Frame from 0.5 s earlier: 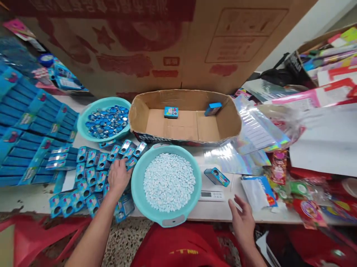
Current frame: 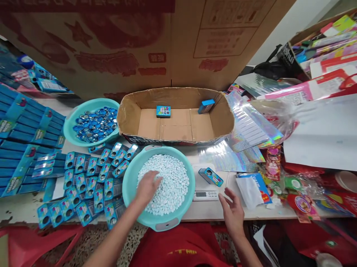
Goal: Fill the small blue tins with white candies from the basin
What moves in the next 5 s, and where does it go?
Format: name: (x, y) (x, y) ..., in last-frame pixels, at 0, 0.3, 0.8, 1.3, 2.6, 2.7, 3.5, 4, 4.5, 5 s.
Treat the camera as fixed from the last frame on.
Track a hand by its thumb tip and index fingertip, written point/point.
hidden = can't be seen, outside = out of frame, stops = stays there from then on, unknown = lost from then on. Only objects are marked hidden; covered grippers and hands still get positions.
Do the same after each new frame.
small blue tin: (211, 177) (210, 174) (177, 192) (174, 191) (211, 177) stops
small blue tin: (163, 111) (163, 111) (163, 111) (163, 111) (177, 109) (183, 117) (184, 195) (172, 192) (168, 193) (168, 188)
left hand: (160, 178)/(160, 174) (177, 185)/(175, 187) (159, 172)/(160, 178) (158, 166)/(159, 175) (178, 109)/(175, 108) (181, 119)/(181, 117) (174, 182)/(174, 181) (157, 171)/(157, 174) (155, 167)/(155, 169) (153, 165)/(153, 169)
right hand: (221, 194)/(226, 188) (210, 176)/(215, 172) (172, 194)/(173, 185) (169, 194)/(171, 185) unknown

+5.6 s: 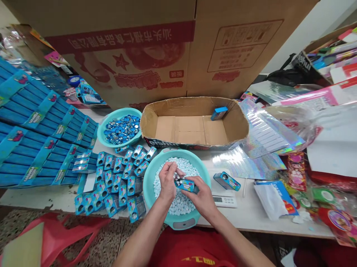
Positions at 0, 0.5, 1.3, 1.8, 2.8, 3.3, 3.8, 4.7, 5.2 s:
small blue tin: (187, 185) (190, 187) (196, 186) (194, 183) (188, 187) (188, 184) (194, 188) (258, 227) (259, 223)
left hand: (176, 163)/(178, 170) (178, 165)/(178, 170) (178, 176)/(175, 175) (178, 176)/(178, 181) (177, 162)/(178, 168) (178, 161)/(180, 168) (174, 165)/(174, 171) (191, 179)/(192, 178) (184, 187)/(186, 186)
right hand: (183, 190)/(184, 180) (184, 190)/(185, 180) (195, 189)/(197, 180) (193, 186)/(195, 177) (185, 189)/(186, 179) (186, 189)/(187, 179) (191, 194)/(193, 183) (257, 231)/(260, 222) (261, 227)/(262, 219)

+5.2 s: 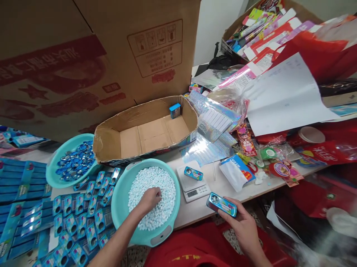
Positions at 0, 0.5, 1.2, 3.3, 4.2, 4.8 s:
small blue tin: (222, 205) (228, 203) (236, 206) (197, 175) (149, 213) outside
left hand: (157, 198)/(159, 197) (160, 185)/(163, 184) (188, 170)/(195, 168) unknown
right hand: (221, 210)/(223, 200) (227, 207)/(229, 199) (234, 208)/(237, 200) (204, 190)/(211, 180) (145, 221)/(147, 205) (154, 212)/(161, 198)

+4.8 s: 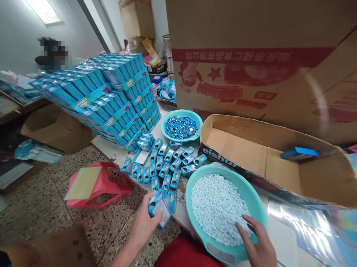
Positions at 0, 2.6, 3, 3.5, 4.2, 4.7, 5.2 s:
handful of round blue lids: hidden hidden (175, 127) (185, 136) (160, 169) (145, 175) (140, 171)
left hand: (160, 210)/(157, 197) (179, 129)/(178, 129) (180, 126)/(179, 124) (185, 135)/(188, 136) (158, 167)/(162, 162) (122, 171)/(122, 170) (126, 171)/(126, 168)
right hand: (239, 225)/(242, 217) (196, 178)/(200, 179) (188, 136)/(190, 138) (187, 129)/(186, 132) (158, 161)/(159, 162) (141, 169)/(145, 168) (135, 166)/(142, 165)

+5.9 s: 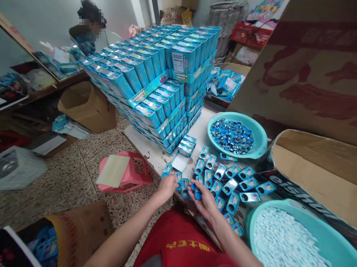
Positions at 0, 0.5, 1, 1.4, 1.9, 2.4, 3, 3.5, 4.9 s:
handful of round blue lids: (196, 192) (204, 204) (199, 204) (215, 207) (215, 201) (220, 200) (219, 204) (220, 208) hidden
bunch of three small blue tins: (178, 180) (178, 180) (178, 180) (178, 180) (178, 180) (178, 180) (178, 180) (183, 184) (182, 158)
left hand: (175, 185)/(177, 182) (179, 183)/(179, 177) (192, 196)/(192, 195) (183, 191)/(183, 183) (211, 200)/(206, 201) (192, 193)/(192, 187) (189, 190)/(186, 184) (192, 196)/(182, 175) (181, 165)/(192, 154)
right hand: (192, 181)/(192, 181) (197, 188)/(196, 186) (194, 189)/(193, 191) (209, 191)/(207, 190) (216, 190)/(214, 188) (220, 190)/(219, 190) (217, 195)/(216, 194) (215, 199)/(214, 198) (183, 179)/(180, 174)

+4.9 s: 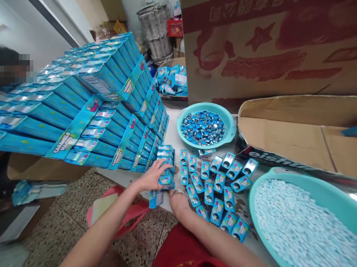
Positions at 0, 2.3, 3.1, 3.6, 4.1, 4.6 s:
handful of round blue lids: hidden hidden (235, 228) (242, 241) (228, 237) (261, 227)
small blue tin: (193, 196) (193, 196) (203, 217) (184, 219) (180, 196) (180, 196)
left hand: (164, 186)/(172, 167) (172, 168)/(166, 155) (211, 227)/(198, 206) (183, 229)/(175, 215) (168, 214)/(170, 210) (213, 221)/(217, 223)
right hand: (175, 196)/(171, 191) (171, 189)/(175, 178) (230, 214)/(226, 209) (236, 228)/(230, 225) (220, 225)/(218, 227) (254, 216)/(254, 216)

